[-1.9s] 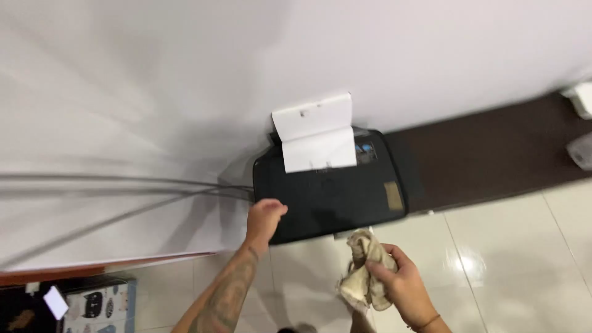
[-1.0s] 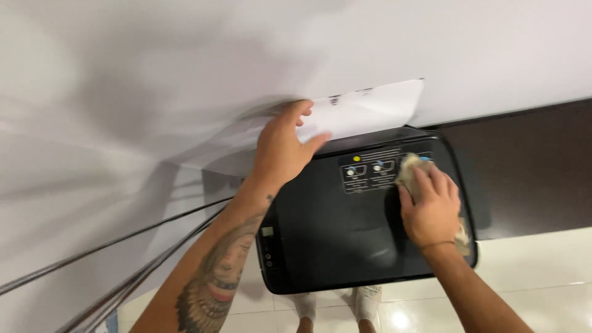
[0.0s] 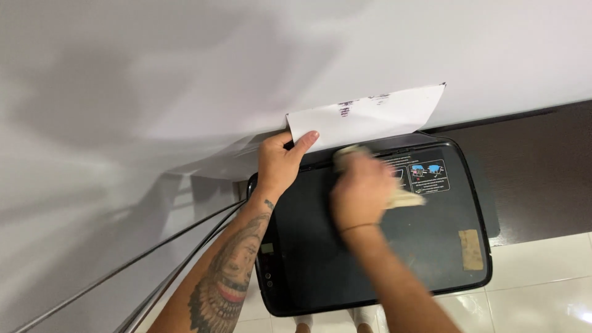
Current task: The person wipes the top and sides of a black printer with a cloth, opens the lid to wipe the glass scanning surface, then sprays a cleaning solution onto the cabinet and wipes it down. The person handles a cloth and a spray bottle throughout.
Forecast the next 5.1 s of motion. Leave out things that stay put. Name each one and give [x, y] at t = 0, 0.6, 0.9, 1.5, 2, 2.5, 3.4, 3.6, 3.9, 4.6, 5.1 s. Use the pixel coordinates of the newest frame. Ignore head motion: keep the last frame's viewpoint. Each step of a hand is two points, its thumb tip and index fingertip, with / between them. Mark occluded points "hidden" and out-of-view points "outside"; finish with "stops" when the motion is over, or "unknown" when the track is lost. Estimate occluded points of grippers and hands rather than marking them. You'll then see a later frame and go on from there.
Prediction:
beige cleaning cloth: [396, 192] [430, 148] [404, 152] [323, 177] [330, 177] [320, 274] [249, 211] [252, 241] [273, 297] [318, 271] [321, 248]
ink-stained white paper sheet: [365, 117] [368, 115] [360, 116] [363, 125] [355, 169] stops
left hand: [322, 129]/[311, 151] [323, 127]/[311, 141] [320, 133]/[303, 129] [306, 126]/[298, 133] [275, 157]/[264, 131] [263, 277]/[257, 256] [274, 292]/[256, 261] [276, 305]/[253, 262] outside/[248, 259] [296, 318]/[245, 261] [300, 315]/[245, 263]
right hand: [352, 167]/[345, 162] [429, 167]/[428, 149] [413, 166]/[404, 155] [282, 203]/[277, 202] [278, 176]/[272, 165] [271, 305]/[270, 293] [260, 211]/[249, 211] [268, 244]/[251, 246] [283, 311]/[286, 311] [278, 271]/[267, 289] [264, 252]/[259, 254]

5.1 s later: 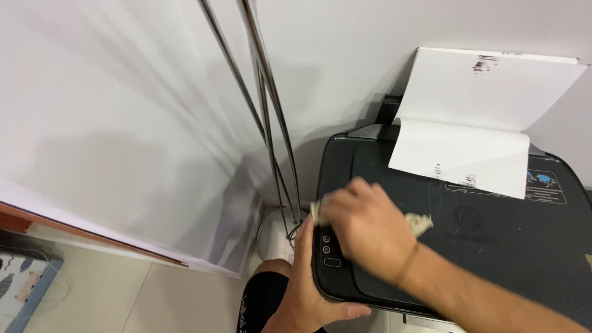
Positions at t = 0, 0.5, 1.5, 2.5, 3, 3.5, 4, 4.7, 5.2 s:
beige cleaning cloth: [415, 224] [409, 186] [341, 165] [379, 245] [544, 180] [486, 149] [479, 177] [547, 166] outside
ink-stained white paper sheet: [460, 156] [460, 156] [460, 156] [458, 153] [476, 89] [466, 90] [463, 89] [466, 88] [460, 89]
left hand: [366, 313]/[309, 219] [366, 312]/[317, 222] [363, 312]/[320, 220] [412, 151]/[382, 126] [464, 108]/[457, 80] [413, 120]/[434, 96] [397, 126]/[417, 98] [389, 128]/[418, 99] [390, 129]/[418, 99]
right hand: [334, 216]/[324, 219] [345, 175]/[339, 169] [357, 168]/[342, 167] [383, 267]/[371, 249] [521, 198]/[537, 189] [493, 162]/[485, 157] [409, 150]/[401, 144] [547, 187]/[536, 176] outside

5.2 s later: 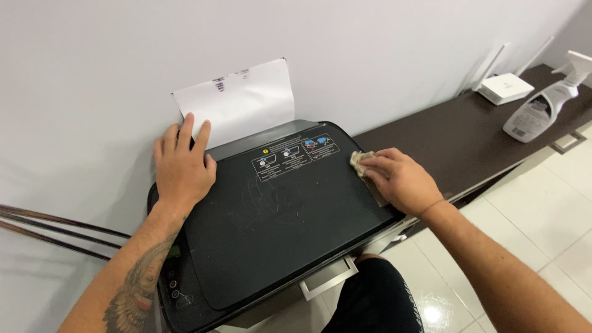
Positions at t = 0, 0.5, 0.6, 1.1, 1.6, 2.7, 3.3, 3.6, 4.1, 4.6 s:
beige cleaning cloth: [362, 163] [367, 138] [359, 122] [319, 118] [342, 126] [357, 233] [359, 238] [335, 258] [363, 240] [288, 283]
right hand: [366, 172]/[363, 163] [373, 150]/[369, 137] [365, 134]/[359, 124] [329, 124]/[323, 122] [347, 133]/[340, 133] [370, 253]/[355, 246] [377, 246]/[358, 232] [338, 273]/[327, 253] [368, 240]/[361, 235] [313, 282]/[284, 279]

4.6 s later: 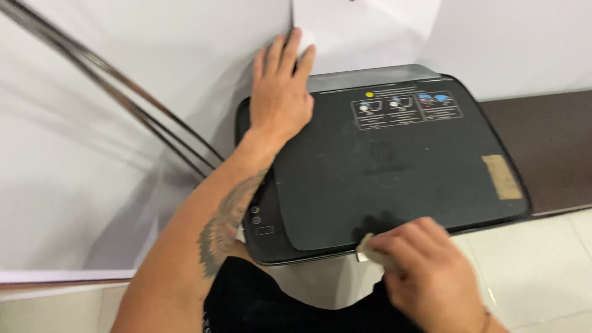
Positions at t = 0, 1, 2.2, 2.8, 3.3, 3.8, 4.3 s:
beige cleaning cloth: [373, 250] [438, 237] [489, 250] [513, 258] [453, 230] [390, 160] [338, 99]
black printer scanner lid: [388, 162] [388, 162] [391, 164] [496, 95] outside outside outside
left hand: [304, 92]/[311, 47] [338, 147]/[330, 104] [384, 245]/[399, 201] [428, 124]/[439, 129] outside outside [271, 167]/[259, 153]
right hand: [402, 258]/[372, 245] [428, 245]/[431, 227] [480, 248]/[483, 233] [498, 252]/[514, 239] [447, 228]/[446, 214] [392, 173]/[387, 147] [355, 110]/[345, 92]

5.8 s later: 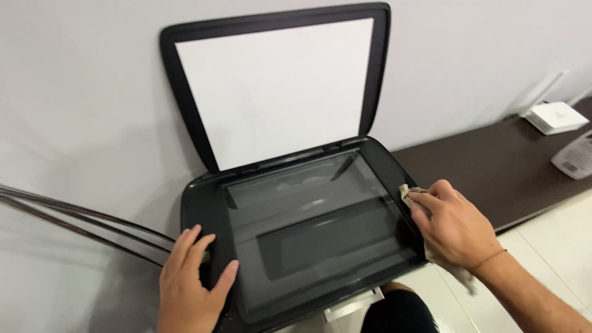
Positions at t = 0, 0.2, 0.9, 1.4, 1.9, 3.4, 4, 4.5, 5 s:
beige cleaning cloth: [413, 198] [392, 174] [318, 272] [381, 245] [193, 220] [312, 181] [192, 280] [232, 238] [191, 193]
left hand: [234, 260]/[214, 236] [232, 262]/[214, 236] [232, 261]/[217, 238] [207, 257]/[195, 241] [201, 253]/[186, 238] [204, 256]/[191, 249] [164, 269]/[184, 258] [186, 264]/[188, 254] [173, 264]/[182, 261]
right hand: [413, 206]/[408, 196] [396, 175]/[394, 161] [373, 290]/[320, 265] [403, 261]/[389, 258] [207, 227]/[185, 223] [318, 193]/[309, 183] [203, 311]/[190, 303] [200, 210]/[199, 206] [197, 206]/[191, 199]

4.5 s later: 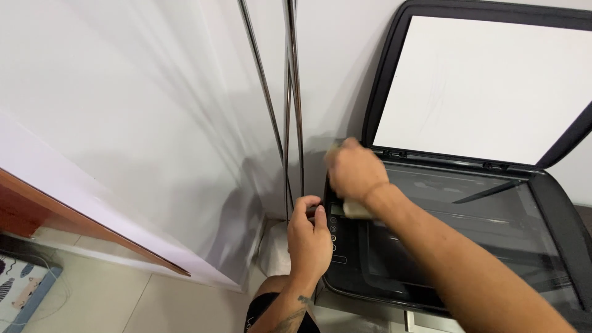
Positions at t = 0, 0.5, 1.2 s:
beige cleaning cloth: [353, 207] [340, 154] [518, 285]
left hand: [318, 209]/[320, 202] [315, 204]/[318, 205] [331, 203]/[324, 198]
right hand: [338, 171]/[336, 168] [341, 167]/[337, 158] [503, 316]/[502, 303]

